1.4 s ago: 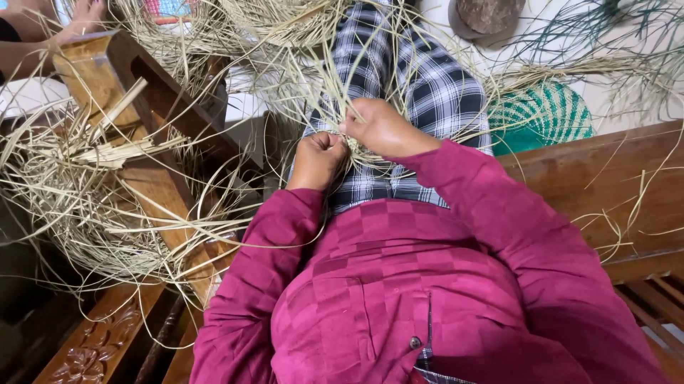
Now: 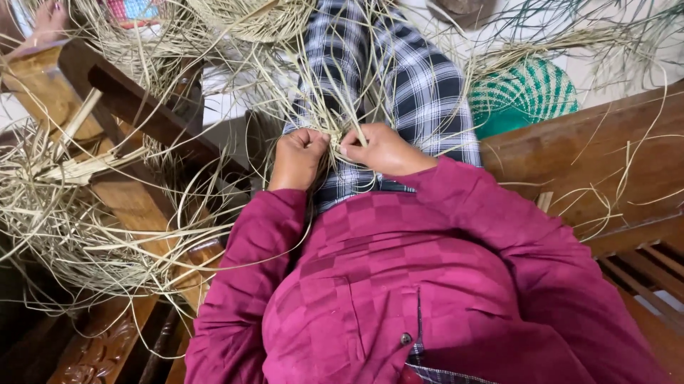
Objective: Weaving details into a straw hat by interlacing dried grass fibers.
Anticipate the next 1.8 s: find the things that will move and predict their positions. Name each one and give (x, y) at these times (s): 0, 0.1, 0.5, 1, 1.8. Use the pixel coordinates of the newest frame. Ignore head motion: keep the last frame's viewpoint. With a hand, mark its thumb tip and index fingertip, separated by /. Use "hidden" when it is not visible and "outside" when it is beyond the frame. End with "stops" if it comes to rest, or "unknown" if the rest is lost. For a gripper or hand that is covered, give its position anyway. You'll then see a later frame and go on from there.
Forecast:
right hand: (345, 155)/(344, 155) (346, 152)/(344, 150) (336, 130)/(321, 121) (336, 129)/(334, 128) (339, 135)/(330, 129)

